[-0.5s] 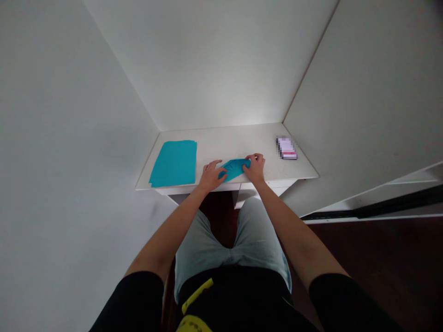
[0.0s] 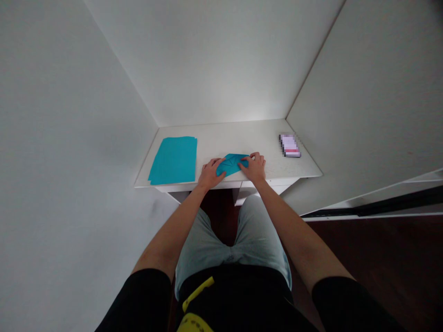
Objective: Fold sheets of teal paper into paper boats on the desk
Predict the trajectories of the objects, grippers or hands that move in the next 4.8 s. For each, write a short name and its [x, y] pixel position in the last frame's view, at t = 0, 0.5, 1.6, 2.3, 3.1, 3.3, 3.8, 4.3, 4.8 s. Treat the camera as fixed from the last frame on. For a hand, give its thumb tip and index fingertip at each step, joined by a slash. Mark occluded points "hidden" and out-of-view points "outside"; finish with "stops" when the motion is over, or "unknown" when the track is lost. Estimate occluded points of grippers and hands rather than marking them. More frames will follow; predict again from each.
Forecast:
teal paper sheet: [233, 164] [232, 164] [223, 163] [222, 163] [221, 166] [222, 166] [226, 165] [231, 163] [234, 168]
left hand: [223, 172]/[224, 158] [221, 170]/[224, 156] [221, 166]/[217, 152] [212, 158]/[212, 159] [213, 156]/[212, 162] [213, 156]/[213, 161] [212, 154]/[213, 160] [210, 153]/[208, 161] [216, 157]/[210, 147]
right hand: [239, 162]/[242, 160] [242, 163]/[243, 158] [224, 159]/[224, 159] [227, 149]/[229, 149] [232, 149]/[239, 147] [229, 159]/[234, 155] [237, 160]/[235, 161] [251, 158]/[249, 160] [256, 160]/[258, 162]

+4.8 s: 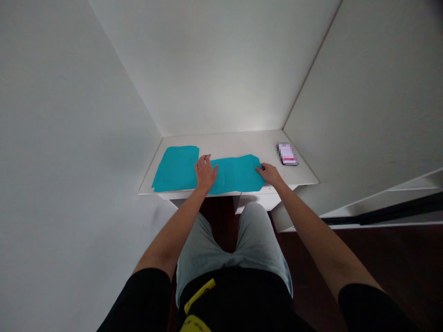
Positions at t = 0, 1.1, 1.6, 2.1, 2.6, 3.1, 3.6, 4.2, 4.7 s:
teal paper sheet: [234, 175] [233, 176] [234, 176] [235, 177] [237, 172] [237, 172] [238, 173] [238, 160] [239, 164]
left hand: [217, 165]/[211, 155] [224, 180]/[214, 163] [224, 182]/[214, 162] [225, 182]/[214, 163] [224, 183]/[217, 165] [225, 182]/[215, 165] [224, 197]/[225, 180] [192, 140]/[190, 155] [194, 157]/[195, 161]
right hand: [255, 168]/[257, 170] [236, 179]/[235, 167] [239, 178]/[238, 165] [240, 173]/[240, 159] [247, 165]/[252, 153] [254, 176]/[257, 164] [264, 187]/[262, 181] [272, 132]/[274, 136] [279, 132]/[283, 134]

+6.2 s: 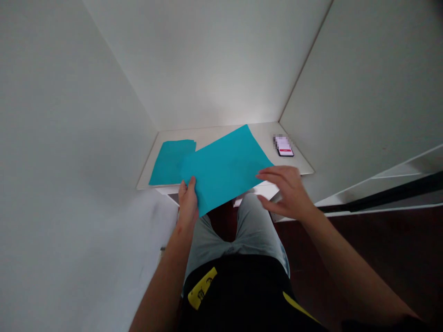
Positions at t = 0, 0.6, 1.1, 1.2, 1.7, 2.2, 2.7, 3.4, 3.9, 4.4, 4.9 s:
teal paper sheet: [226, 167] [231, 173] [236, 163] [237, 166] [234, 163] [235, 166] [233, 163] [247, 154] [238, 162] [235, 163] [236, 165]
left hand: [193, 176]/[192, 175] [225, 194]/[219, 188] [231, 171]/[231, 164] [230, 171]/[230, 164] [229, 174]/[226, 162] [224, 169]/[227, 163] [212, 156]/[212, 154] [220, 161]/[214, 154] [225, 166]/[228, 160] [230, 172]/[231, 167] [233, 182]/[231, 167]
right hand: [259, 193]/[256, 176] [246, 183]/[239, 178] [250, 169]/[253, 158] [251, 167]/[255, 154] [229, 172]/[227, 163] [242, 184]/[243, 165] [248, 167]/[248, 172] [262, 149]/[260, 150] [242, 180]/[239, 175] [241, 175]/[240, 175] [243, 182]/[240, 180]

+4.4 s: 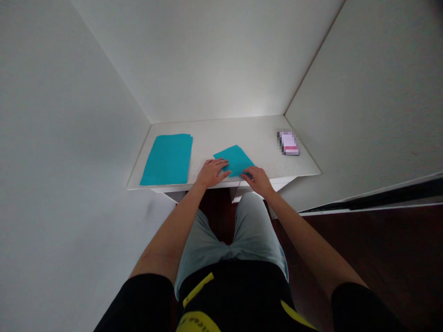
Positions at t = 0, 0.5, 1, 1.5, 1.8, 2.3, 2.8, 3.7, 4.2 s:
teal paper sheet: [235, 160] [235, 163] [235, 159] [234, 158] [236, 157] [236, 159] [238, 171] [241, 175] [240, 175]
left hand: [229, 171]/[230, 165] [232, 182]/[231, 165] [227, 169]/[230, 166] [228, 171]/[229, 167] [227, 171]/[230, 169] [228, 171]/[231, 169] [227, 169]/[221, 158] stops
right hand: [241, 175]/[240, 174] [243, 182]/[240, 180] [239, 175]/[237, 174] [240, 164]/[241, 159] [232, 175]/[229, 164] [243, 179]/[243, 165] [236, 177]/[234, 171] [238, 158]/[241, 154] [237, 160]/[236, 156]

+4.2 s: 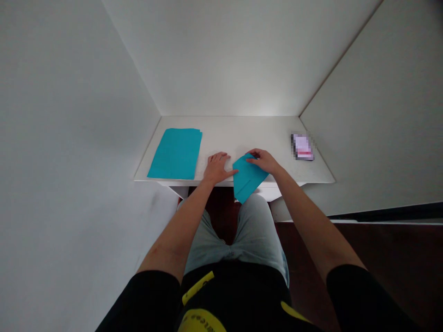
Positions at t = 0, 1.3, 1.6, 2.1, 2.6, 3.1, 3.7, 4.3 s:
left hand: [236, 170]/[231, 157] [233, 168]/[237, 163] [237, 176]/[239, 166] [238, 181]/[242, 170] [235, 170]/[239, 162] [234, 170]/[239, 168] [233, 177]/[236, 166] [229, 175]/[231, 174]
right hand: [247, 160]/[246, 156] [242, 177]/[248, 163] [249, 180]/[256, 164] [251, 181]/[256, 163] [260, 168]/[259, 162] [244, 184]/[244, 169] [254, 186]/[260, 166] [265, 173]/[264, 171]

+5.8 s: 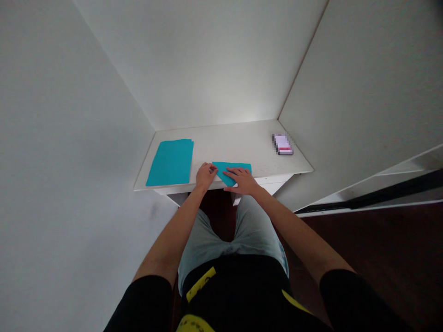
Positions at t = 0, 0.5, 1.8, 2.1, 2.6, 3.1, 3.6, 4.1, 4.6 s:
left hand: [216, 170]/[216, 169] [214, 167]/[215, 167] [219, 175]/[214, 167] [219, 173]/[220, 170] [217, 173]/[220, 171] [219, 178]/[223, 172] [221, 182]/[222, 174] [219, 177]/[219, 175] [218, 174]/[217, 174]
right hand: [224, 189]/[223, 172] [246, 178]/[241, 176] [246, 170]/[243, 161] [246, 169]/[243, 168] [221, 182]/[221, 171] [223, 183]/[224, 170] [245, 184]/[247, 165] [246, 179]/[246, 168] [246, 174]/[247, 174]

